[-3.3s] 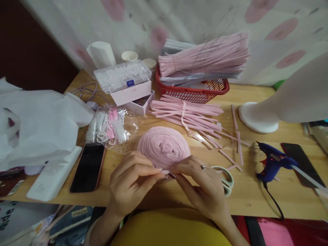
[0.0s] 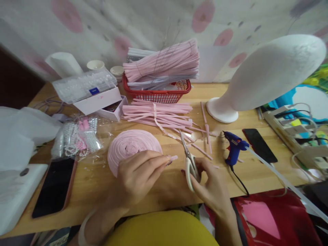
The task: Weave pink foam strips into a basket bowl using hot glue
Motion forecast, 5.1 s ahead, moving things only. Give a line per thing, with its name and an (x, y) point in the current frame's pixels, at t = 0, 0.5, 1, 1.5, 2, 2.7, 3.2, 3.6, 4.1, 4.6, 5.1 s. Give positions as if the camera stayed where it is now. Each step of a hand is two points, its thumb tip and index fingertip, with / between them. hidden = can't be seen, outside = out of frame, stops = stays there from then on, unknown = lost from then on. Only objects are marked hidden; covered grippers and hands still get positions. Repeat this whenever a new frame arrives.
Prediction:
white-handled scissors: (189, 161) (181, 152) (175, 152) stops
short pink strip piece: (173, 159) (130, 155) (143, 169) (143, 173) (141, 177) (136, 171) (132, 165) (131, 170) (130, 173) (124, 147) (126, 145)
left hand: (163, 161)/(169, 160) (123, 173)/(119, 179) (139, 183)/(136, 186) (141, 185)/(124, 168) (138, 180)/(128, 163) (135, 175)/(133, 171) (131, 171)/(129, 165) (127, 168)/(123, 166) (126, 168)/(114, 174) (113, 157)/(111, 153) (123, 151)/(123, 145)
right hand: (185, 171)/(190, 170) (186, 159)/(188, 159) (134, 182)/(142, 184) (141, 184)/(146, 183) (139, 184)/(142, 188) (136, 175)/(139, 178) (131, 168)/(136, 174) (135, 178)/(133, 179) (140, 175)/(132, 173) (132, 147)/(128, 149) (130, 147)/(127, 147)

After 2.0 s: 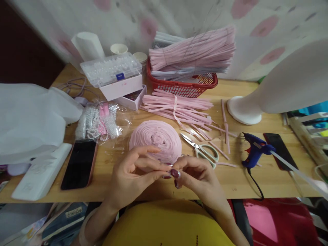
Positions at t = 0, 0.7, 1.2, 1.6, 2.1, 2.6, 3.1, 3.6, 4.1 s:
short pink strip piece: (171, 167) (164, 161) (162, 155) (159, 159) (160, 162) (153, 136) stops
left hand: (166, 171)/(161, 153) (162, 165)/(163, 161) (160, 160)/(159, 155) (157, 157)/(153, 155) (157, 158)/(144, 161) (140, 145)/(140, 141) (147, 140)/(148, 135) (147, 141)/(151, 138) (147, 146)/(151, 140)
right hand: (170, 174)/(171, 178) (166, 166)/(166, 168) (164, 158)/(163, 164) (162, 167)/(161, 168) (168, 166)/(162, 163) (161, 137)/(157, 139) (158, 138)/(153, 137) (159, 135)/(152, 136) (161, 133)/(153, 136)

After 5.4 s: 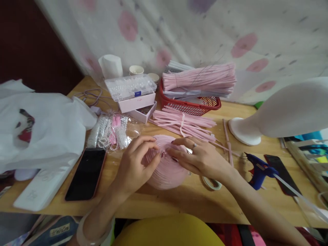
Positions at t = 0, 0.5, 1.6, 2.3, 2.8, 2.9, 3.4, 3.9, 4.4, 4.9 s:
short pink strip piece: (163, 152) (166, 152) (178, 167) (167, 152) (164, 147) (165, 148) (165, 148) (165, 148) (166, 153) (166, 152)
left hand: (156, 152)/(158, 152) (158, 152)/(164, 151) (170, 170)/(177, 170) (163, 166)/(164, 161) (163, 161)/(161, 149) (163, 161)/(162, 149) (164, 161)/(162, 149) (163, 161)/(164, 155) stops
right hand: (178, 157)/(168, 151) (176, 157)/(169, 151) (186, 171)/(182, 173) (175, 153)/(172, 153) (172, 147)/(165, 149) (171, 148)/(164, 149) (170, 147)/(163, 148) (175, 145)/(166, 147) (173, 163)/(168, 153) (173, 162)/(168, 153)

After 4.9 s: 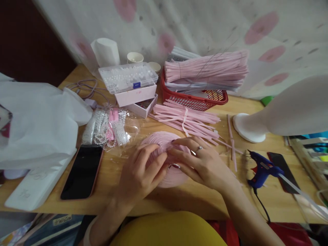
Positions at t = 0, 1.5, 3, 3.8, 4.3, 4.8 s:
blue hot glue gun: (263, 167) (263, 167) hidden hidden (245, 165) (246, 164)
short pink strip piece: (168, 151) (166, 153) (163, 151) (132, 174) stops
left hand: (163, 161)/(166, 154) (161, 159)/(164, 155) (161, 152)/(160, 152) (130, 173)/(130, 179) (128, 170)/(128, 177) (128, 169)/(127, 178)

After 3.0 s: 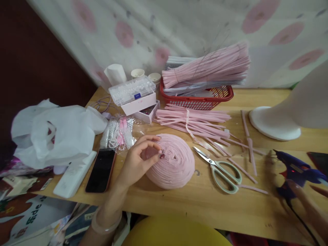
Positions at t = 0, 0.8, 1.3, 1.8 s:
short pink strip piece: (161, 152) (135, 172) stops
left hand: (160, 153)/(158, 153) (132, 171)/(134, 177) stops

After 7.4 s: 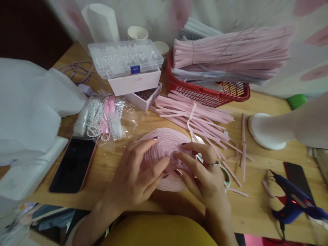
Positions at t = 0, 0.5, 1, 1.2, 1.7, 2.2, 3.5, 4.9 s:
left hand: (156, 168)/(167, 160) (156, 167)/(166, 158) (155, 167)/(166, 160) (158, 172)/(155, 175) (161, 176)/(161, 176) (149, 177)/(144, 182) outside/(209, 205) (175, 200)/(183, 185)
right hand: (182, 163)/(176, 154) (177, 166)/(174, 154) (175, 165)/(173, 153) (176, 165)/(174, 154) (190, 188)/(185, 165) (194, 188)/(193, 173) (218, 201)/(207, 212) (207, 190)/(197, 195)

